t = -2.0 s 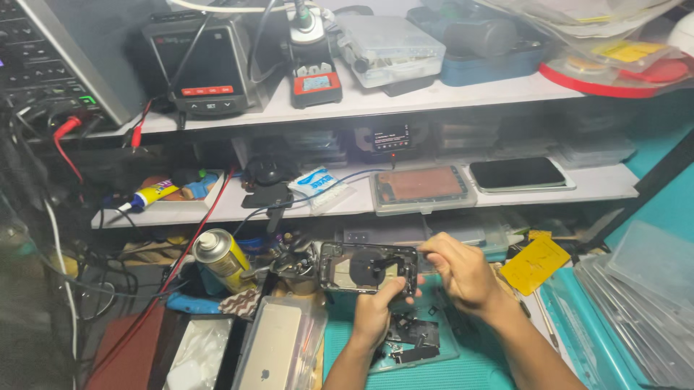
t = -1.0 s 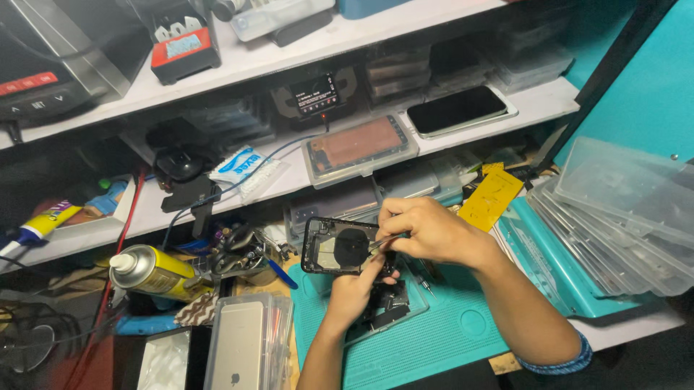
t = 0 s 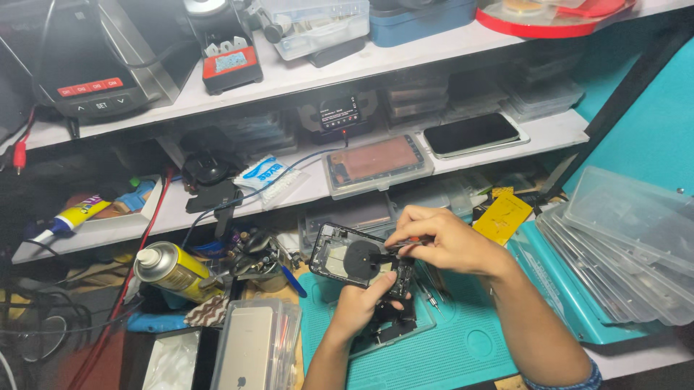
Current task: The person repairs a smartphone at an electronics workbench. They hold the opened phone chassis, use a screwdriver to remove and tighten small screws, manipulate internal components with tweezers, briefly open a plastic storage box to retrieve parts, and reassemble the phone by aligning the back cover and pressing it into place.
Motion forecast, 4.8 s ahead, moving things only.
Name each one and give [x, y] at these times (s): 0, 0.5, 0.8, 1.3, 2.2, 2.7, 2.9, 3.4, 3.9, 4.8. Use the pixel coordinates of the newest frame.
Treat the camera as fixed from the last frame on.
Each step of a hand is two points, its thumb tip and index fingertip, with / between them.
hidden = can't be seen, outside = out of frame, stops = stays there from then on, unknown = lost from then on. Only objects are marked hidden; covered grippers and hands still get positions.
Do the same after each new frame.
black phone chassis: [360, 260] [347, 253] [301, 270] [289, 265] [335, 240] [335, 228] [330, 228] stops
metal tweezers: [406, 244] [388, 258] [415, 255] [372, 237] [432, 211] [406, 225] [402, 224] [399, 224] [398, 224] [419, 209]
left hand: [391, 275]/[397, 265] [382, 266]/[393, 265] [332, 252]/[345, 252] [321, 255]/[329, 241] [362, 263]/[366, 251] [354, 256]/[353, 242] [348, 256]/[349, 243] stops
right hand: [411, 251]/[388, 245] [400, 255]/[388, 251] [398, 270]/[392, 264] [397, 224]/[381, 239] [425, 219]/[424, 213] [400, 229]/[403, 224] [399, 224]/[401, 221] [392, 226]/[395, 223] [392, 225]/[396, 223] [420, 196]/[413, 209]

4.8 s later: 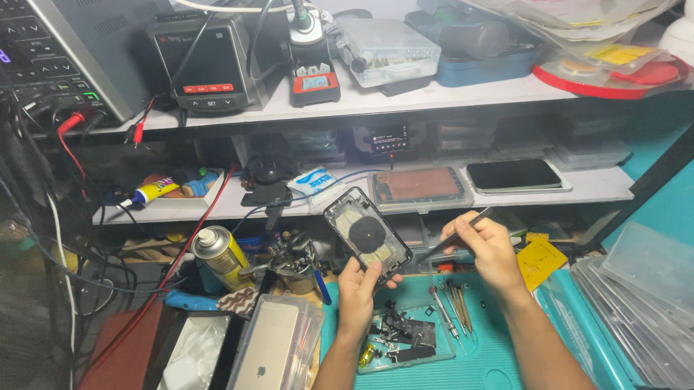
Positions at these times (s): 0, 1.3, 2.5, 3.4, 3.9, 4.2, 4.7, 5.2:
black phone chassis: [368, 233] [412, 257] [348, 256] [363, 262] [359, 271] [359, 269] [354, 283] [361, 269]
metal tweezers: [455, 234] [462, 232] [382, 260] [390, 275] [388, 287] [388, 285] [381, 294] [386, 280]
left hand: [377, 261]/[384, 253] [396, 276]/[416, 271] [487, 378]/[493, 360] outside/[503, 369] stops
right hand: [458, 222]/[449, 233] [439, 239]/[434, 235] [372, 249]/[375, 244] [385, 260]/[388, 255] [383, 270]/[387, 264] [382, 270]/[386, 263] [376, 275]/[380, 268] [381, 263]/[386, 257]

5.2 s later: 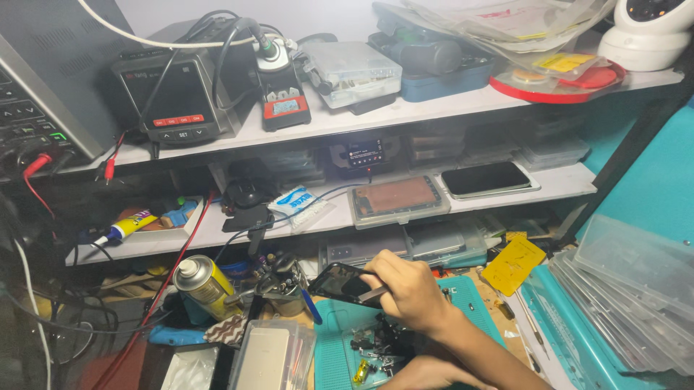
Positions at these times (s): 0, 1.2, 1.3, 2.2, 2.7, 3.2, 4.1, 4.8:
black phone chassis: [346, 285] [348, 271] [349, 270] [349, 272] [347, 273] [347, 276] [368, 266] [391, 271]
metal tweezers: [372, 294] [377, 281] [376, 281] [377, 284] [378, 283] [378, 285] [395, 269] [421, 250]
left hand: outside/[498, 369] outside/[489, 352] outside/[488, 351] outside/[485, 347] [489, 388]/[487, 341] [492, 389]/[488, 342] [474, 356]/[460, 339] [372, 277]/[372, 264]
right hand: [365, 277]/[370, 271] [371, 264]/[375, 261] [372, 263]/[375, 259] [372, 268]/[376, 263] [372, 268]/[376, 263] [372, 270]/[376, 265] [389, 257]/[390, 251] [404, 256]/[401, 261]

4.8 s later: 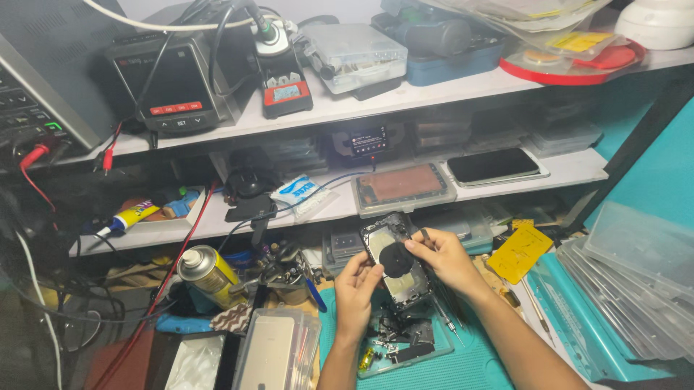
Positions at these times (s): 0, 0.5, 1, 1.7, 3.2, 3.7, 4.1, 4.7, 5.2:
black phone chassis: [396, 260] [386, 266] [421, 259] [408, 313] [407, 335] [407, 335] [394, 317] [390, 282] hidden
metal tweezers: [426, 238] [414, 260] [445, 251] hidden hidden hidden hidden [441, 288] [436, 244]
clear plastic box of small phone parts: [404, 341] [404, 341] [404, 338] [404, 343] [402, 337] [409, 333] [398, 317] [388, 281] [384, 245]
left hand: [377, 265]/[377, 252] [373, 266]/[371, 256] [391, 311]/[383, 295] [342, 303]/[347, 293] [386, 334]/[376, 322] [398, 377]/[378, 347] [386, 358]/[363, 334] [385, 319]/[361, 293] [380, 276]/[369, 257]
right hand: [409, 245]/[406, 249] [413, 273]/[391, 270] [431, 269]/[421, 261] [428, 339]/[413, 300] [419, 305]/[419, 288] [428, 348]/[412, 316] [423, 309]/[422, 277] [420, 277]/[421, 297] [416, 235]/[413, 255]

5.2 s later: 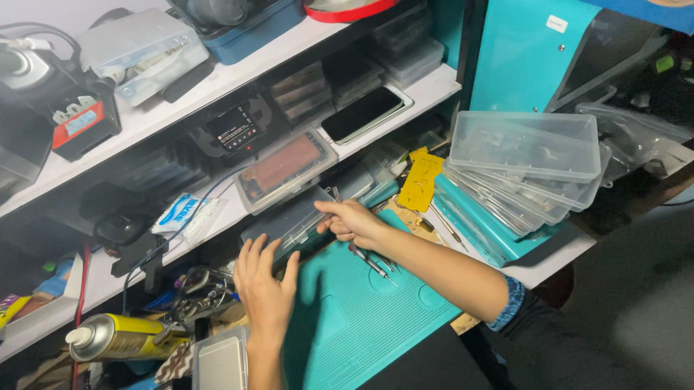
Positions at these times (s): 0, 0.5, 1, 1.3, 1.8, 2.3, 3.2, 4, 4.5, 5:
metal tweezers: [339, 203] [350, 243] [348, 244] [347, 244] [321, 243] [300, 288] [269, 302] [345, 217] [340, 217] [373, 228]
clear plastic box of small phone parts: [291, 224] [285, 226] [284, 221] [281, 220] stops
clear plastic box with gold iPhone: [221, 366] [221, 366] [221, 366] [221, 366] outside outside outside [237, 365] [232, 374] [232, 374]
clear plastic box for red phone: hidden hidden hidden hidden [239, 382] [239, 382] [231, 379] [304, 281] [277, 286] [274, 290]
glossy red-orange smartphone: hidden hidden hidden hidden hidden [233, 379] [229, 379] [301, 285] [276, 291] [272, 296]
left hand: [294, 256]/[277, 242] [296, 244]/[285, 231] [296, 235]/[283, 220] [296, 234]/[283, 219] [258, 331]/[211, 318] outside/[173, 377] outside/[171, 384] [273, 367]/[228, 349] [272, 328]/[260, 315] [276, 320]/[265, 307]
right hand: [317, 202]/[323, 222] [321, 208]/[322, 223] [318, 202]/[313, 220] [317, 201]/[313, 220] [309, 253]/[307, 265] [291, 306]/[296, 312] [254, 325]/[264, 318] [333, 235]/[324, 218] [330, 222]/[320, 219] [374, 251]/[373, 226]

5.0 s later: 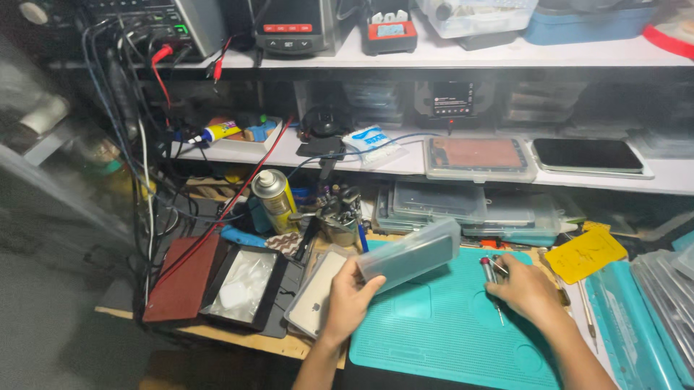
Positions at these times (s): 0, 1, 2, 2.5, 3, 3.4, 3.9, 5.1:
metal tweezers: [499, 268] [518, 240] [442, 320] hidden hidden hidden hidden hidden
clear plastic box for red phone: [410, 256] [437, 292] [442, 284] [441, 285] [446, 289] [447, 293] stops
glossy red-orange smartphone: [410, 259] [438, 291] [442, 286] [445, 282] [448, 289] [453, 293] [457, 269] [429, 235]
left hand: [383, 278]/[380, 261] [405, 322]/[419, 272] [421, 314]/[432, 279] [418, 284]/[413, 265] [433, 314]/[437, 276] [435, 309]/[432, 286] [438, 274]/[431, 271] [447, 259]/[433, 214]
right hand: [487, 287]/[498, 265] [543, 196]/[530, 203] [453, 317]/[449, 300] [447, 240]/[450, 235] [460, 231]/[461, 227] [454, 243]/[459, 234] [468, 278]/[465, 269] [448, 273]/[445, 234]

